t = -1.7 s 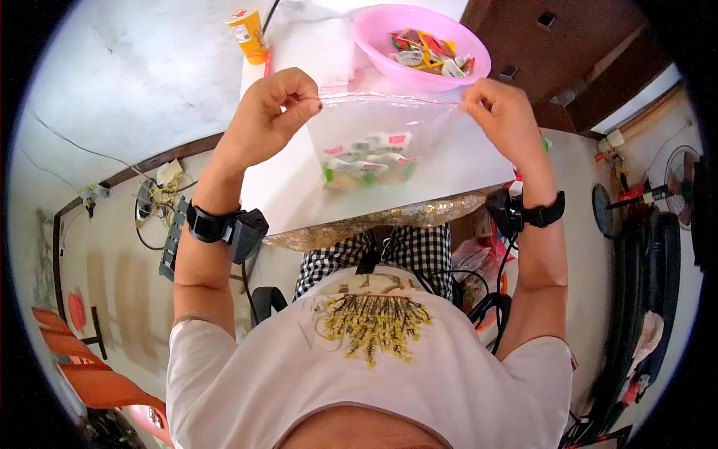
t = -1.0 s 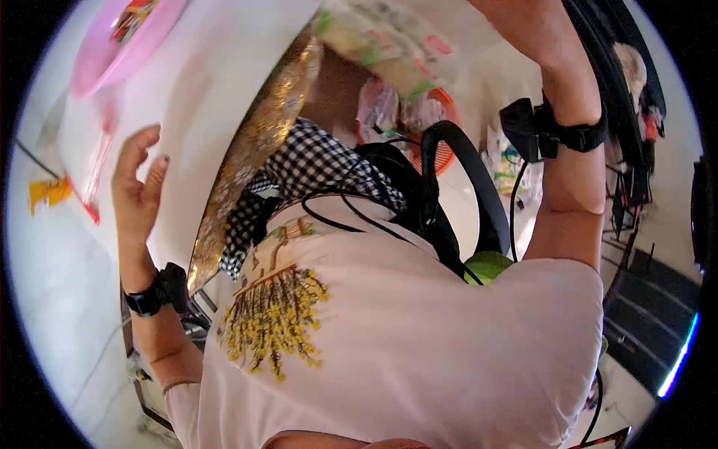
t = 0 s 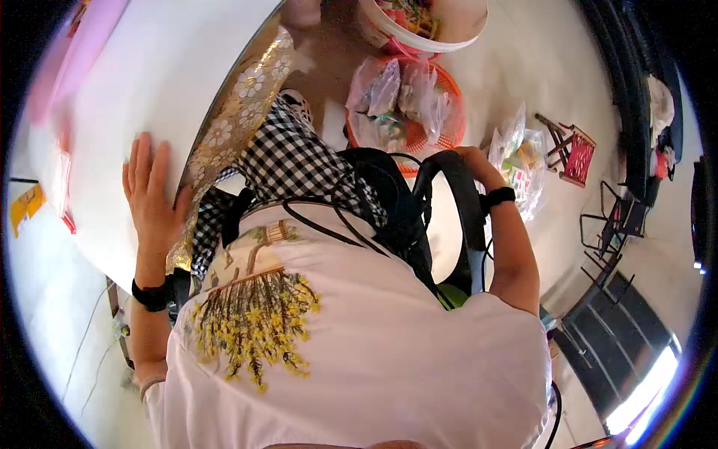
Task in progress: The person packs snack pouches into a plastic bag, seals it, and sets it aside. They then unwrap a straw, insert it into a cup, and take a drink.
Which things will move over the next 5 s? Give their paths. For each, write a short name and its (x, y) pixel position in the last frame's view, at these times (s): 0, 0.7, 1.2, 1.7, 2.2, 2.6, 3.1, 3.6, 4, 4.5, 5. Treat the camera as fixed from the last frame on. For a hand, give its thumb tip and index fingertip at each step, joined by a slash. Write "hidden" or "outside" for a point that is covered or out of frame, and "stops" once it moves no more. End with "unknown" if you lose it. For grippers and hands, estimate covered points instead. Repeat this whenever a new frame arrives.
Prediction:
red straw wrapper: (70, 223) (70, 223) (43, 213) (48, 277) (56, 290) (70, 304) (42, 281) (56, 284) (72, 320) (83, 333) (70, 299)
left hand: (181, 179)/(163, 140) (57, 201)/(56, 201) (65, 215)/(67, 214) (100, 292)/(104, 279) (111, 289)/(112, 275) (109, 300)/(127, 292) (104, 309)/(123, 296) (104, 306)/(126, 300) (67, 309)/(60, 297) (54, 328)/(57, 332) (40, 303)/(41, 293)
right hand: (451, 158)/(450, 160) (479, 51)/(479, 55) (184, 156)/(190, 148) unknown

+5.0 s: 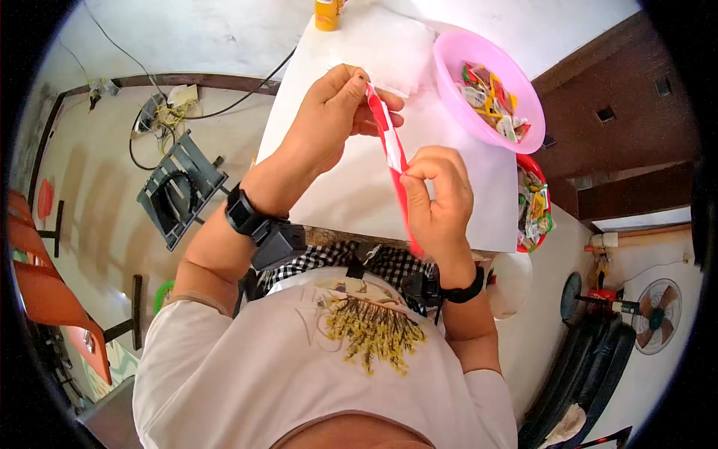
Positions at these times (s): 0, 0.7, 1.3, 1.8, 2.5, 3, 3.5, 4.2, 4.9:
red drinking straw: (395, 163) (384, 129) (309, 108) (217, 86) (277, 92) outside outside (310, 81) (279, 54)
red straw wrapper: (397, 168) (394, 162) (343, 134) (364, 114) (267, 74) (297, 86) stops
sealed plastic cup of orange drink: (328, 12) (328, 12) (328, 12) (328, 12) (328, 12) outside (338, 1) (385, 101) (397, 152)
left hand: (362, 72)/(375, 85) (358, 76)/(366, 81) (295, 83)/(317, 86) (160, 85)/(175, 78) (265, 107)/(273, 87) outside outside (339, 75)/(337, 74) (317, 28)/(348, 28)
right hand: (401, 172)/(415, 171) (382, 185)/(376, 170) (355, 159)/(351, 142) (370, 135)/(374, 127) (251, 102)/(252, 79) outside outside (384, 103)/(432, 49) (392, 175)/(454, 121)

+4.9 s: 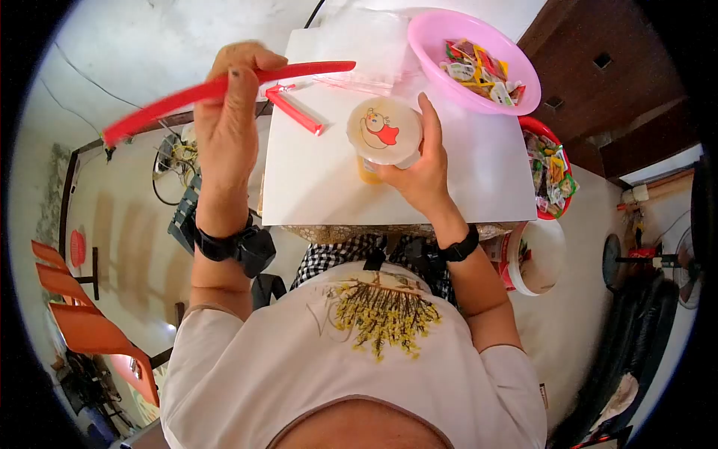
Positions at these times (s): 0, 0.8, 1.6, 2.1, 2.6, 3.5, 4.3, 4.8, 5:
red drinking straw: (224, 85) (354, 43) (412, 54) (395, 90) (384, 120) (381, 190) (365, 191) stops
sealed plastic cup of orange drink: (383, 139) (383, 136) (380, 136) (386, 139) (377, 145) (366, 175) (359, 179) stops
left hand: (241, 59)/(275, 47) (383, 22)/(365, 72) (445, 45)/(438, 24) (419, 84)/(414, 87) (303, 142)/(292, 108) (323, 193)/(306, 161) (324, 193)/(308, 165) (326, 193)/(313, 174) (326, 195)/(314, 177)
right hand: (374, 160)/(421, 95) (356, 163)/(407, 97) (356, 162)/(403, 101) (356, 161)/(400, 102) (354, 172)/(394, 103) (360, 192)/(370, 131) (350, 192)/(362, 135) stops

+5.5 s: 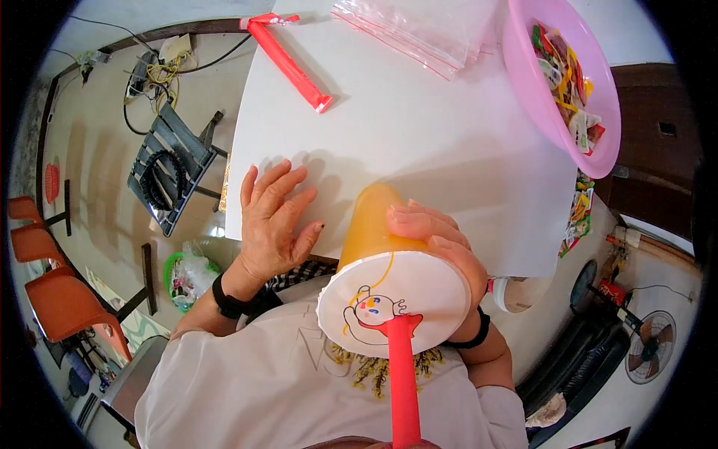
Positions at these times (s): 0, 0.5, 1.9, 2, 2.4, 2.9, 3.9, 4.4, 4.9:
red drinking straw: (404, 382) (408, 384) (492, 253) (495, 248) (460, 324) outside outside outside outside
sealed plastic cup of orange drink: (388, 275) (393, 273) (428, 249) (427, 248) (405, 295) (341, 429) outside outside outside
right hand: (369, 311)/(423, 246) (368, 312)/(428, 240) (369, 278)/(477, 201) (368, 278)/(477, 197) (362, 332)/(448, 221) (331, 432)/(357, 442) (324, 443)/outside outside outside

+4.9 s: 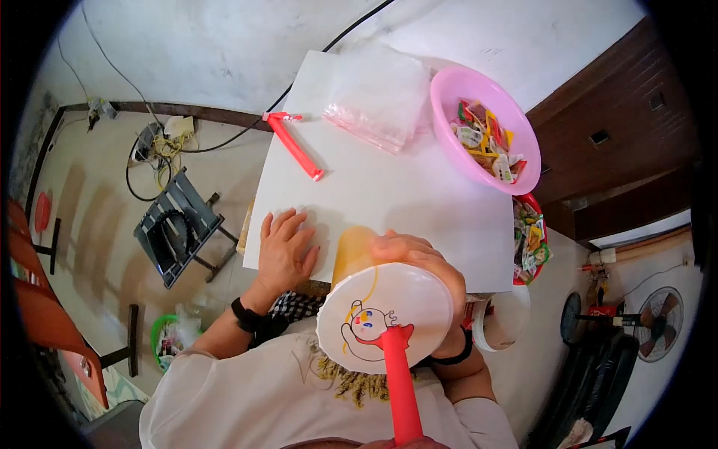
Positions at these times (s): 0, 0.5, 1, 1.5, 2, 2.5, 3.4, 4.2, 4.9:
red drinking straw: (401, 386) (418, 380) (429, 360) (408, 378) (405, 386) (399, 384) (415, 363) (546, 54) outside
sealed plastic cup of orange drink: (378, 297) (385, 295) (389, 291) (381, 297) (378, 300) (382, 292) (393, 278) (503, 92) (434, 38)
right hand: (361, 341)/(403, 253) (369, 340)/(390, 240) (367, 335)/(399, 230) (364, 338)/(383, 246) (361, 335)/(391, 251) (367, 332)/(405, 260) (376, 321)/(408, 235) (511, 73)/(526, 65) (435, 18)/(449, 7)

